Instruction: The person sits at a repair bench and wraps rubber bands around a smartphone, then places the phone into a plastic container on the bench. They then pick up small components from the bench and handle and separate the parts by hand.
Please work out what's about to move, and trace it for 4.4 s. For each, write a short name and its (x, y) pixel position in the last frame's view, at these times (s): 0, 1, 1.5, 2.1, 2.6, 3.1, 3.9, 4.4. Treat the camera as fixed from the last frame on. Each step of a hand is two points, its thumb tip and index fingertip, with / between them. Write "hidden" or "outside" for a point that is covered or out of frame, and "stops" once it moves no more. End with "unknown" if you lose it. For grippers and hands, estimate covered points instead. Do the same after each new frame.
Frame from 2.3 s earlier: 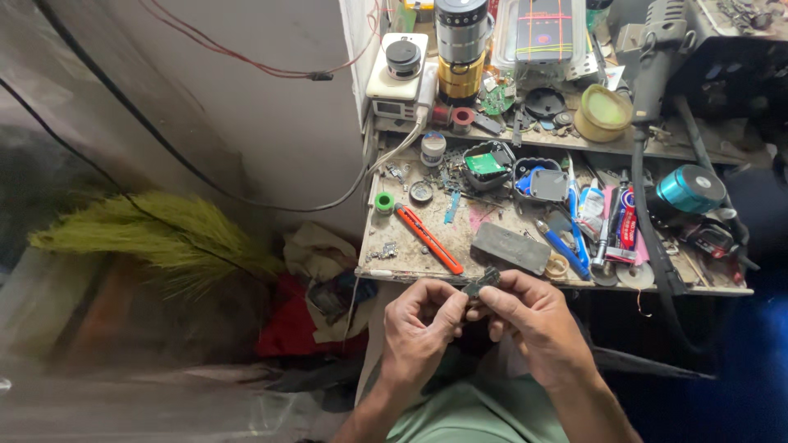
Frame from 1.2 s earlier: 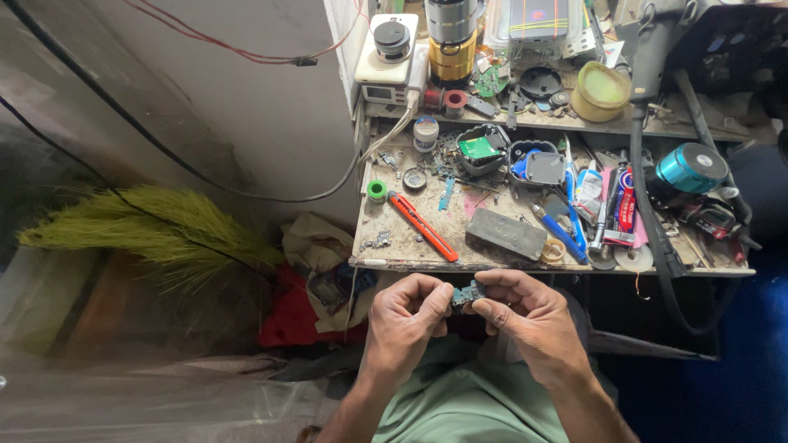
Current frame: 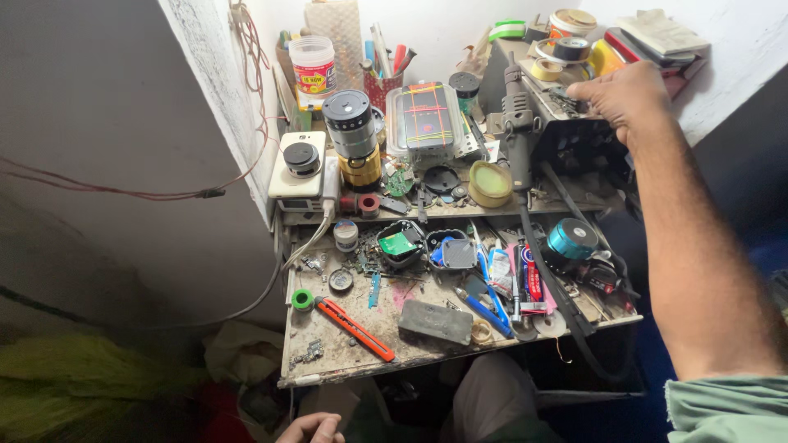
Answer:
small grey-black circuit board: (313, 263) (308, 261) (342, 265) (390, 388) stops
left hand: (335, 404)/(336, 405) (336, 427)/(342, 421) (334, 422)/(340, 415) (386, 405)/(381, 373) (394, 405)/(384, 379) (394, 404)/(384, 379) (391, 399)/(389, 400) (380, 390)/(387, 400)
right hand: (545, 72)/(561, 75) (306, 266)/(325, 259) (338, 268)/(351, 279) (415, 378)/(411, 386) (426, 370)/(408, 370) (427, 380)/(406, 368) (425, 373)/(410, 376) (418, 391)/(402, 371)

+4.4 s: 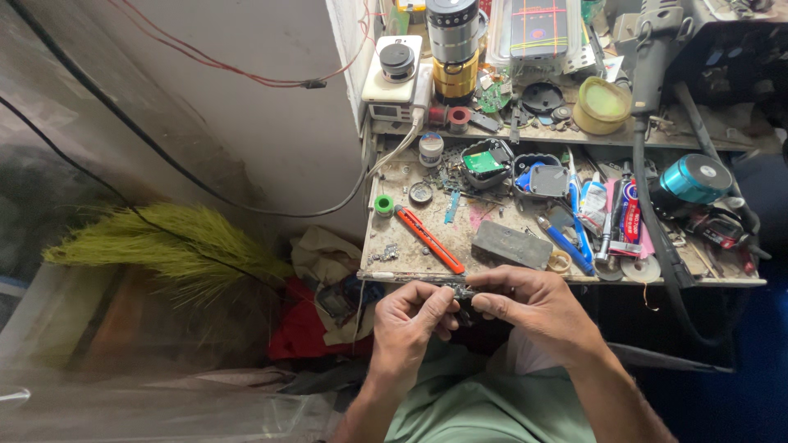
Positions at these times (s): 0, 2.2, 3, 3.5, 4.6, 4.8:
small grey-black circuit board: (459, 292) (390, 255) stops
small blue circuit board with chips: (449, 181) (449, 183) (456, 254) (462, 264) (450, 285) (449, 285)
left hand: (445, 293)/(450, 303) (431, 383)/(462, 392) (445, 275)/(453, 277) (438, 282)/(442, 278) (439, 300)/(431, 273) (437, 301)/(428, 273)
right hand: (482, 301)/(468, 282) (449, 193)/(455, 181) (493, 247)/(477, 251) (487, 270)/(478, 263) (482, 294)/(471, 266) (478, 295)/(470, 264)

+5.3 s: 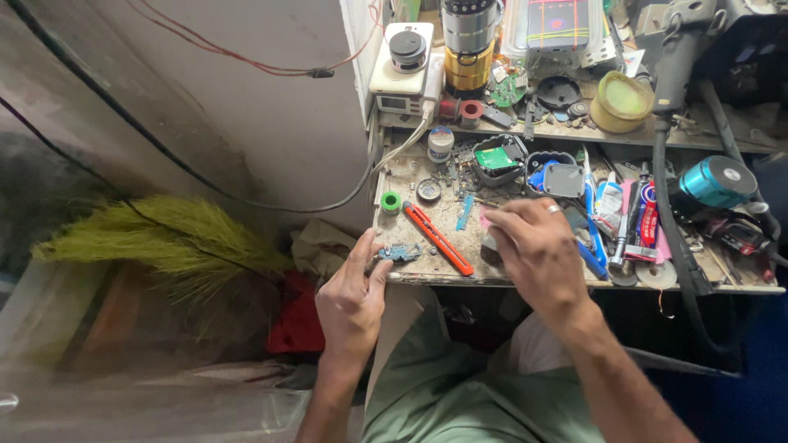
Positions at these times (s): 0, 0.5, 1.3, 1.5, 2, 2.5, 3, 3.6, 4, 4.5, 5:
L-shaped light blue circuit board: (464, 213) (464, 213) (466, 212) (467, 211) (453, 299) (459, 297) (456, 297) (457, 299) (458, 302) (638, 184) outside
left hand: (388, 263)/(370, 229) (390, 269)/(360, 231) (394, 274)/(373, 246) (406, 274)/(395, 251) (428, 274)/(435, 271) (419, 283)/(427, 283) (416, 284)/(424, 286) (418, 285)/(426, 287) (422, 291)/(429, 286) (426, 291)/(423, 271) (405, 297)/(403, 279)
right hand: (492, 232)/(487, 216) (480, 218)/(470, 208) (473, 204)/(468, 195) (474, 222)/(469, 220) (483, 283)/(464, 277) (496, 270)/(481, 248) (497, 265)/(478, 247) (498, 268)/(479, 252) (501, 271)/(484, 256) (666, 196)/(657, 182) outside

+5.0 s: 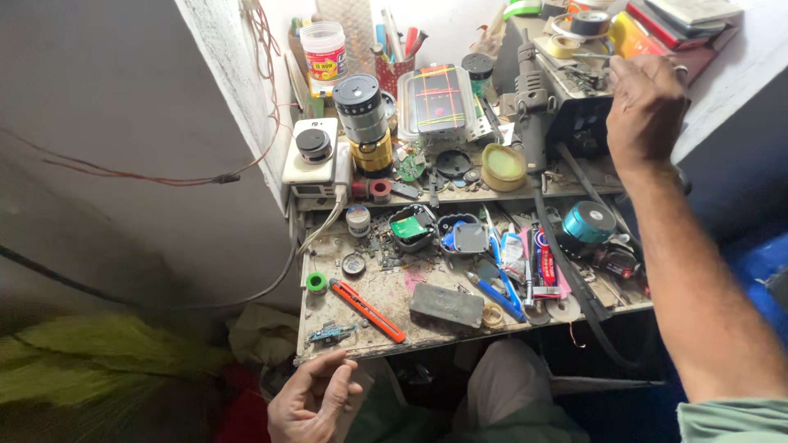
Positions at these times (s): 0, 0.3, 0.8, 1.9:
tiny metal component: hidden hidden (396, 260) (388, 345)
left hand: (345, 374)/(342, 355) (346, 368)/(343, 351) (354, 372)/(362, 352) (388, 365)/(376, 333)
right hand: (617, 61)/(605, 44) (616, 71)/(602, 58) (404, 262)/(401, 252) (400, 333)/(399, 335)

